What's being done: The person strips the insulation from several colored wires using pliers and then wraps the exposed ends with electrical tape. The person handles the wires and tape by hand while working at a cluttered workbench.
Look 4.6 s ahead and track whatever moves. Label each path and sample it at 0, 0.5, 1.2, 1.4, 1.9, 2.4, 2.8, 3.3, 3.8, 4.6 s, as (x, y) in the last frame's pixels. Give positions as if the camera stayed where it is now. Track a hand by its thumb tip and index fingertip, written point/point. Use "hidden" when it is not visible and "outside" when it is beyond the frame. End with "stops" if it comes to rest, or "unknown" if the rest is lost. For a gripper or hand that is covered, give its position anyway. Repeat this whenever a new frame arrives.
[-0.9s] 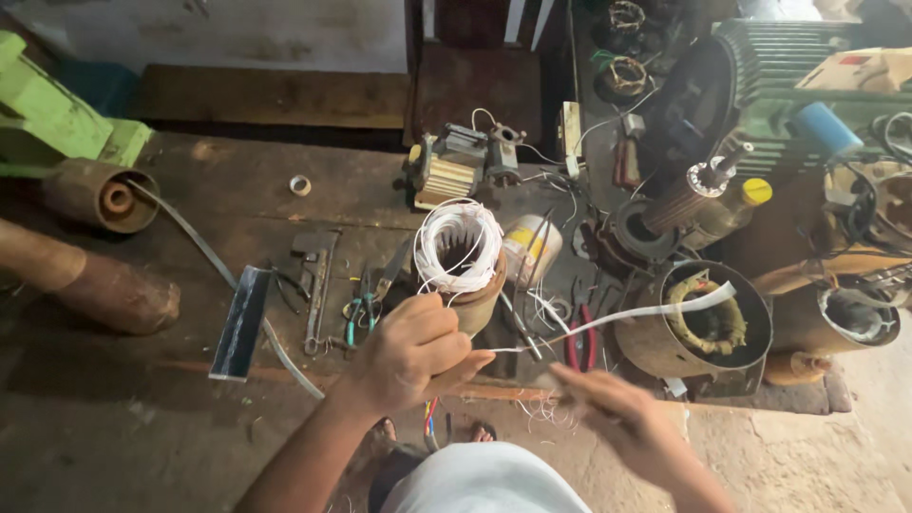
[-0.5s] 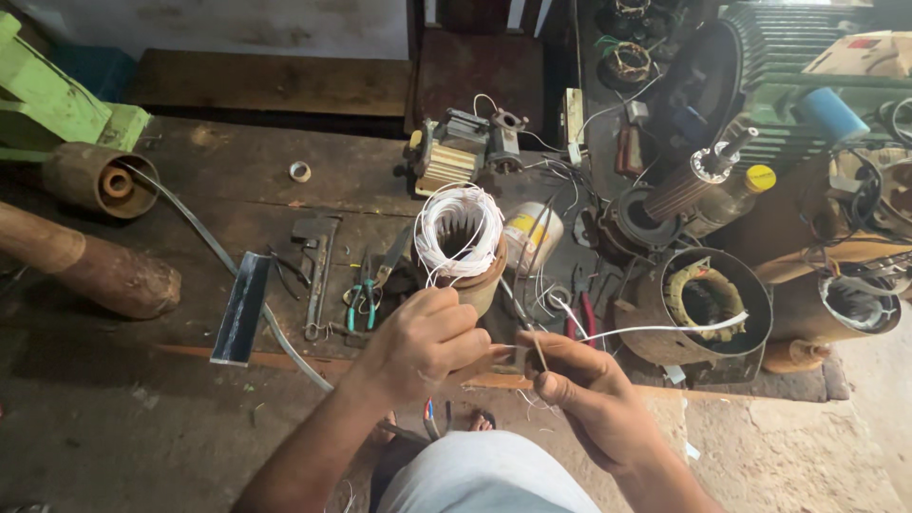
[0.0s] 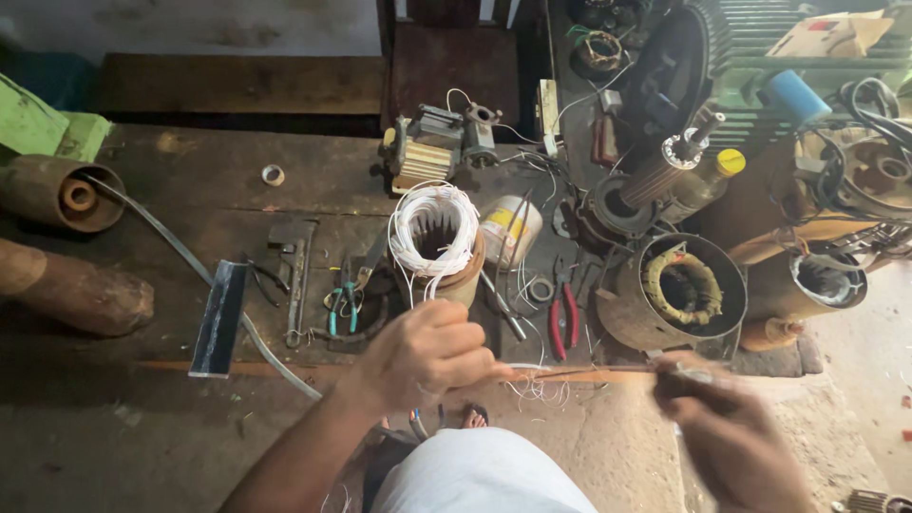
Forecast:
white lead wire with stripped copper end: (530, 366) (509, 333) (517, 358) (520, 363) (515, 355) (515, 362) (514, 355) (521, 348) (510, 356) (527, 366)
small knife blade: (684, 376) (600, 366) (528, 331) (576, 353) (580, 377) (530, 373) (541, 366) (526, 347) (661, 306) hidden
left hand: (502, 381)/(467, 369) (482, 354)/(439, 357) (486, 368)/(473, 369) (502, 379)/(466, 376) (489, 369)/(445, 367) (501, 379)/(458, 376) (496, 368)/(462, 369) (498, 360)/(465, 365) (479, 364)/(443, 363) (514, 381)/(505, 359)
right hand: (679, 414)/(669, 371) (613, 376)/(601, 341) (534, 348)/(506, 312) (587, 352)/(559, 311) (586, 395)/(576, 361) (529, 403)/(510, 350) (550, 379)/(539, 350) (536, 373)/(528, 320) (667, 312)/(638, 268) (577, 367)/(573, 337)

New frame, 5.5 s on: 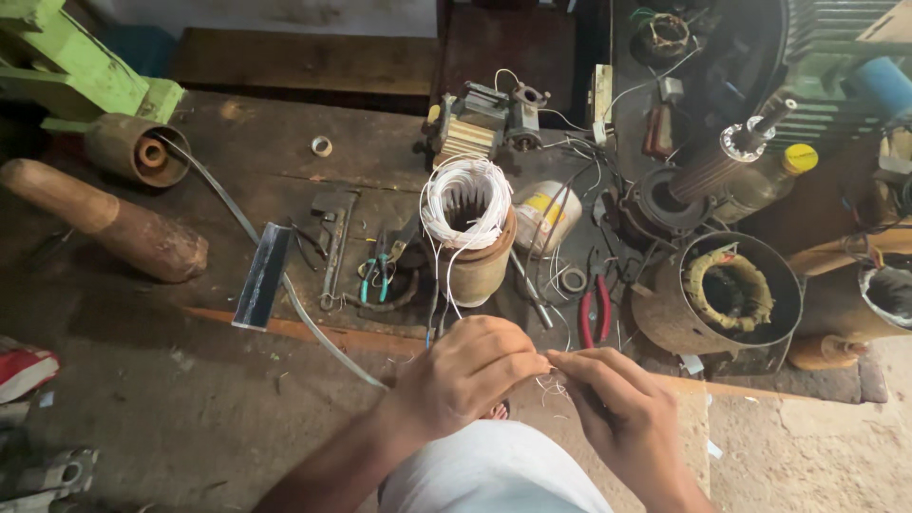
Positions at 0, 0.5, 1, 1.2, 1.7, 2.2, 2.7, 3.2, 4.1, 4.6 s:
white lead wire with stripped copper end: (519, 363) (523, 387) (532, 392) (534, 393) (518, 383) (483, 396) (471, 414) (379, 367) (455, 378) (455, 378)
small knife blade: (584, 388) (566, 396) (578, 380) (580, 379) (555, 397) (506, 428) (492, 440) (521, 397) (560, 373) (587, 358)
large brass-handled scissors: (398, 249) (398, 249) (398, 249) (398, 249) (398, 249) (398, 249) (398, 249) (398, 249) (404, 250) (306, 208)
left hand: (525, 381)/(539, 361) (515, 385)/(531, 380) (532, 411)/(532, 391) (536, 409)/(530, 393) (413, 330)/(398, 315) (411, 412)/(406, 390) (432, 437)/(426, 414) (385, 397)/(396, 387) (405, 237)/(400, 234) (292, 198)/(318, 197)
right hand: (568, 379)/(559, 355) (559, 397)/(548, 378) (570, 404)/(561, 378) (563, 413)/(556, 386) (550, 425)/(542, 403) (487, 430)/(485, 399) (483, 450)/(473, 441) (508, 395)/(512, 383) (548, 375)/(549, 365) (614, 357)/(604, 346)

